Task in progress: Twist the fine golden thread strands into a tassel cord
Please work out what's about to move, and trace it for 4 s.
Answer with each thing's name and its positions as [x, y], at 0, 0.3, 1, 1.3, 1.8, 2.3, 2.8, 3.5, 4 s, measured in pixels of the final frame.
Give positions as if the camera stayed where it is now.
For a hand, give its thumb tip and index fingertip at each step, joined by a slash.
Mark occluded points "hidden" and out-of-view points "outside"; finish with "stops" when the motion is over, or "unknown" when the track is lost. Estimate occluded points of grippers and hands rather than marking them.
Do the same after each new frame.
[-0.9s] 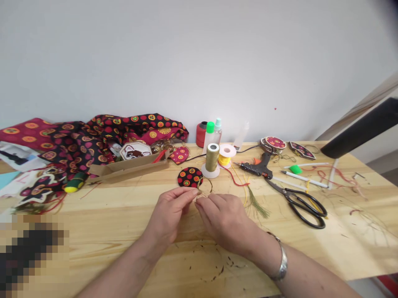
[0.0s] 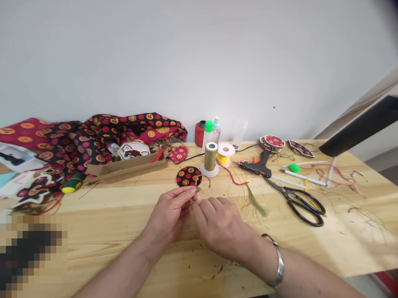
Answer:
left hand: [196, 189]/[196, 194] [196, 188]/[196, 191] [199, 192]/[202, 196] [199, 193]/[202, 195] [199, 192]/[203, 197] [199, 193]/[203, 199] [200, 194]/[204, 198] [201, 196]/[206, 191] [202, 194]/[205, 197]
right hand: [202, 213]/[198, 214] [214, 185]/[208, 189] [204, 188]/[204, 188] [203, 189]/[203, 190] stops

